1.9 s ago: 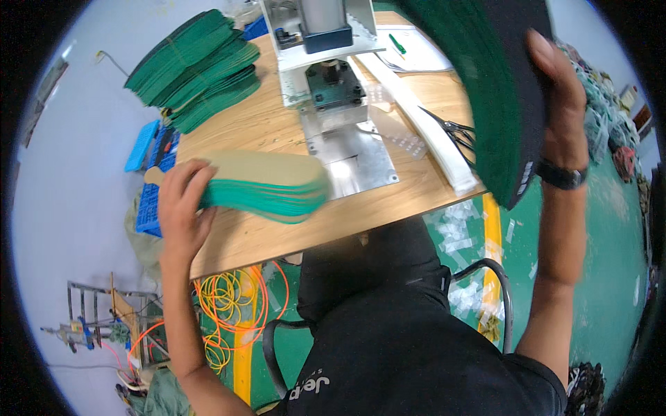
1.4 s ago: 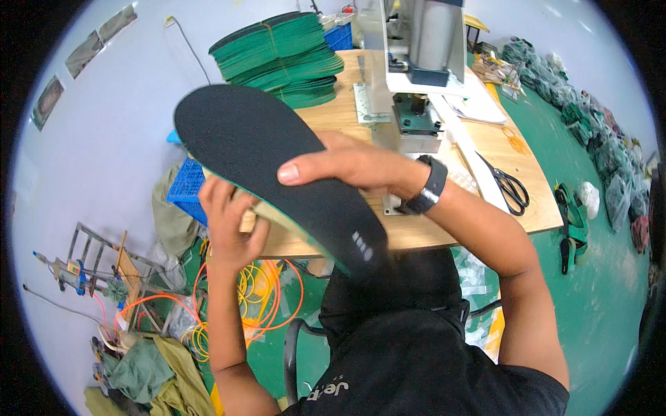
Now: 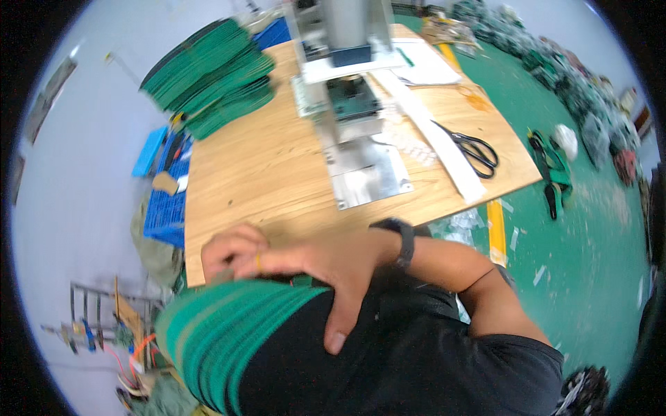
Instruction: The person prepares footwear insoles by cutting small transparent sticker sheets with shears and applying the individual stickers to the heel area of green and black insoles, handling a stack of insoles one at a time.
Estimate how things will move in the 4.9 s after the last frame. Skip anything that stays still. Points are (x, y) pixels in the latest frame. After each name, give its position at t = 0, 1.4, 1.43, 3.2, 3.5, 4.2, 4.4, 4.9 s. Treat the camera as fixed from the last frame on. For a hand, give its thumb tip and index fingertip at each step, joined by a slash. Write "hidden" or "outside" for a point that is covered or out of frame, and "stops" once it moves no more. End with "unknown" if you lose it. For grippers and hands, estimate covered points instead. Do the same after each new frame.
green and black insole stack with printed logo: (255, 343) (479, 196) (484, 198) hidden hidden hidden hidden hidden
rubber-banded green and tan insole stack: (191, 57) (191, 57) (191, 57) (191, 57) (188, 74) (183, 126) (182, 144) (239, 239)
green and black insole stack: hidden hidden hidden hidden hidden hidden (208, 142) (260, 227)
left hand: (255, 257)/(263, 245) (463, 306)/(457, 295) (467, 313)/(463, 299) unknown
right hand: (338, 350)/(234, 284) (480, 226)/(519, 175) (489, 225)/(525, 175) (593, 195)/(600, 181) (542, 222)/(543, 215) (442, 214)/(444, 193) (381, 220)/(375, 201) (256, 251)/(272, 193)

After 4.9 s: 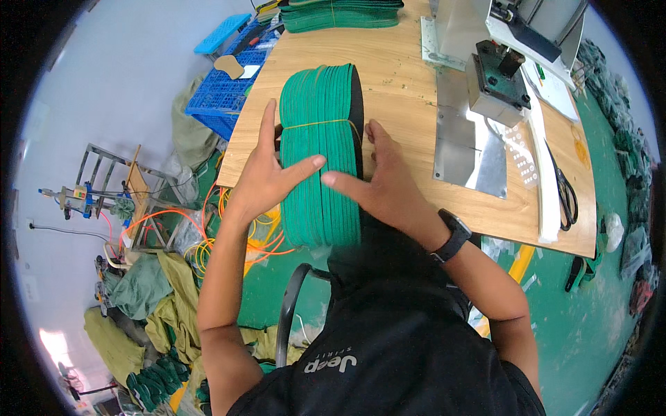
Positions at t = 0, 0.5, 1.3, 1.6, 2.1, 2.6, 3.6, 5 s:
rubber-banded green and tan insole stack: (303, 154) (306, 153) (304, 135) (282, 64) (303, 51) stops
green and black insole stack: (341, 154) (343, 156) (357, 139) (381, 186) (443, 159) (437, 157) (443, 167) (440, 147)
left hand: (320, 159)/(279, 102) (322, 155)/(281, 102) (316, 128)/(288, 84) (279, 52)/(264, 25) (390, 167)/(428, 124) (373, 183)/(412, 106) (371, 172)/(373, 124) (356, 160)/(351, 78)
right hand: (327, 180)/(369, 121) (326, 189)/(364, 130) (349, 170)/(367, 124) (427, 227)/(423, 170) (454, 194)/(452, 147) (465, 211)/(460, 161) (478, 208)/(502, 159) (486, 181)/(505, 146)

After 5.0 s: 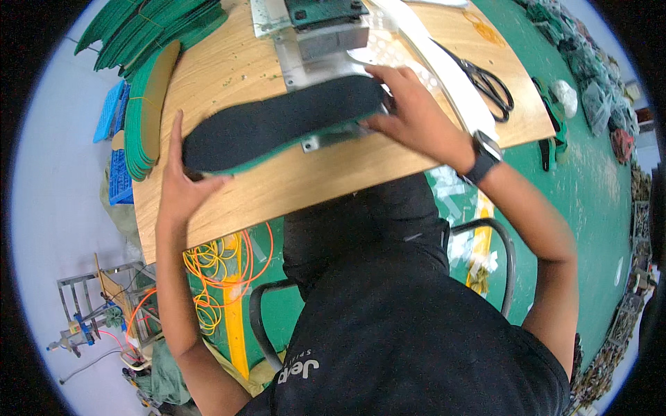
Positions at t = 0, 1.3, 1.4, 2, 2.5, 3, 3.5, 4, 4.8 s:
green and black insole stack: (283, 124) (279, 93) (279, 93) (279, 93) (279, 93) (279, 93) (279, 93) (279, 93) (268, 90)
black shears: (480, 82) (480, 82) (480, 82) (525, 97) (445, 227) (439, 224) (499, 219) (491, 74) (491, 74)
transparent sticker strip with white logos: (390, 54) (413, 185) (408, 190) (389, 155) (385, 162) (399, 183) (396, 195) (438, 209) (341, 109)
blank clear film offcut: hidden (413, 95) (408, 90) (414, 97) (400, 103) (427, 127) (427, 139) (454, 215) hidden
left hand: (229, 181)/(182, 112) (389, 125)/(399, 135) (390, 136)/(395, 136) (379, 140)/(383, 142) (370, 147)/(374, 153) (391, 167)/(391, 174) (389, 181)/(386, 182) (408, 212)/(411, 205) (291, 110)/(279, 63)
right hand: (370, 122)/(372, 72) (413, 229)/(415, 224) (418, 229)/(422, 216) (527, 106)/(531, 81) (441, 259)/(428, 206) (452, 277)/(422, 201) (482, 231)/(491, 191) (472, 123)/(482, 87) (342, 87)/(335, 108)

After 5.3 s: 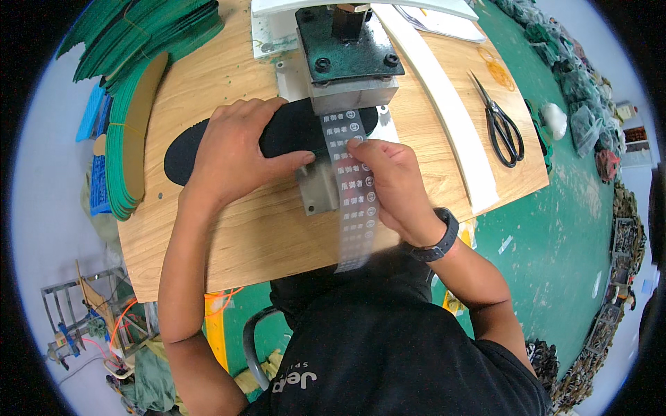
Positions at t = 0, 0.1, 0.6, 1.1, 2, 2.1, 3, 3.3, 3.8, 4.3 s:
transparent sticker strip with white logos: (354, 187) (355, 192) (358, 188) (360, 189) (355, 194) (347, 198) (355, 195) (352, 201) (356, 197) (392, 210)
left hand: (296, 156)/(281, 101) (295, 158)/(281, 102) (286, 153)/(279, 122) (232, 135)/(233, 135) (286, 151)/(271, 115) (283, 150)/(269, 116) (234, 112)/(235, 105) (288, 148)/(267, 101) (292, 153)/(273, 97) (283, 144)/(272, 102)
right hand: (356, 140)/(345, 161) (356, 139)/(346, 161) (359, 140)/(349, 162) (360, 152)/(352, 171) (356, 165)/(347, 185) (356, 179)/(346, 198) (353, 138)/(343, 157) (355, 130)/(344, 155) (359, 137)/(344, 155) (406, 159)/(391, 172)

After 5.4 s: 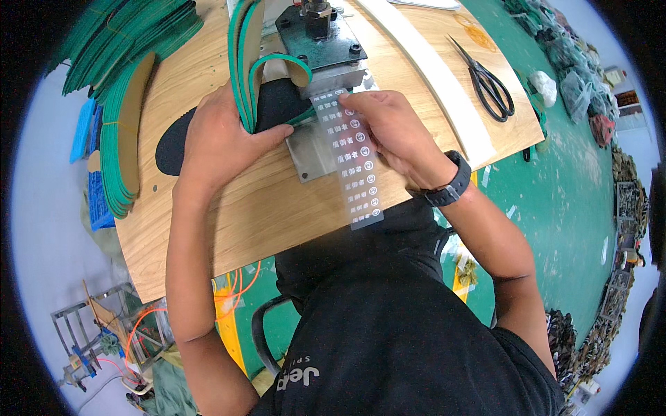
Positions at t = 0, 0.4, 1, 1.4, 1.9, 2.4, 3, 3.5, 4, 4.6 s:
green and black insole stack: (258, 112) (259, 106) (257, 107) (253, 105) (246, 113) (253, 110) (245, 116) (245, 119) (250, 114) (243, 115)
transparent sticker strip with white logos: (352, 158) (351, 154) (352, 158) (379, 152) (347, 150) (347, 157) (357, 156) (343, 147) (337, 152) (339, 139)
left hand: (279, 126)/(258, 91) (278, 127)/(252, 97) (279, 127)/(258, 86) (255, 113)/(244, 102) (212, 97)/(213, 94) (267, 118)/(250, 91) (218, 96)/(221, 92) (214, 98)/(216, 94) (267, 127)/(248, 74) (212, 104)/(211, 93)
right hand: (344, 97)/(339, 118) (345, 108)/(342, 127) (343, 109)/(342, 130) (388, 101)/(376, 113) (338, 104)/(337, 125) (336, 103)/(337, 127) (357, 122)/(355, 143) (337, 101)/(338, 123) stops

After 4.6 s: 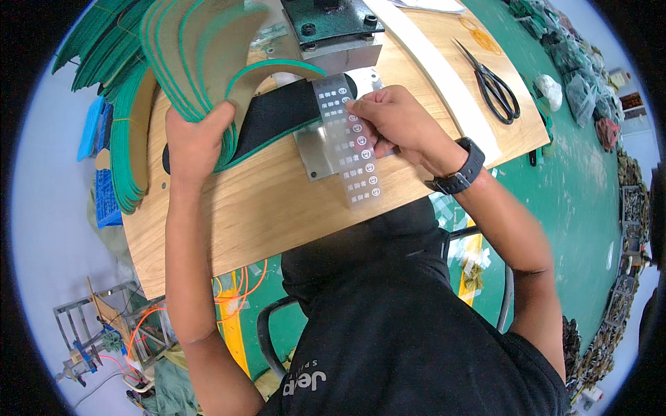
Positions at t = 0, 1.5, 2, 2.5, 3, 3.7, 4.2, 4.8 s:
left hand: (226, 102)/(224, 92) (222, 108)/(219, 96) (223, 110)/(219, 99) (230, 114)/(225, 104) (245, 115)/(232, 98) (255, 115)/(245, 86) (238, 114)/(227, 102) (238, 109)/(221, 87)
right hand: (348, 104)/(352, 127) (364, 113)/(370, 134) (348, 111)/(350, 135) (348, 105)/(353, 127) (348, 107)/(359, 133) (364, 107)/(372, 132) (343, 113)/(358, 138) (341, 114)/(355, 141)

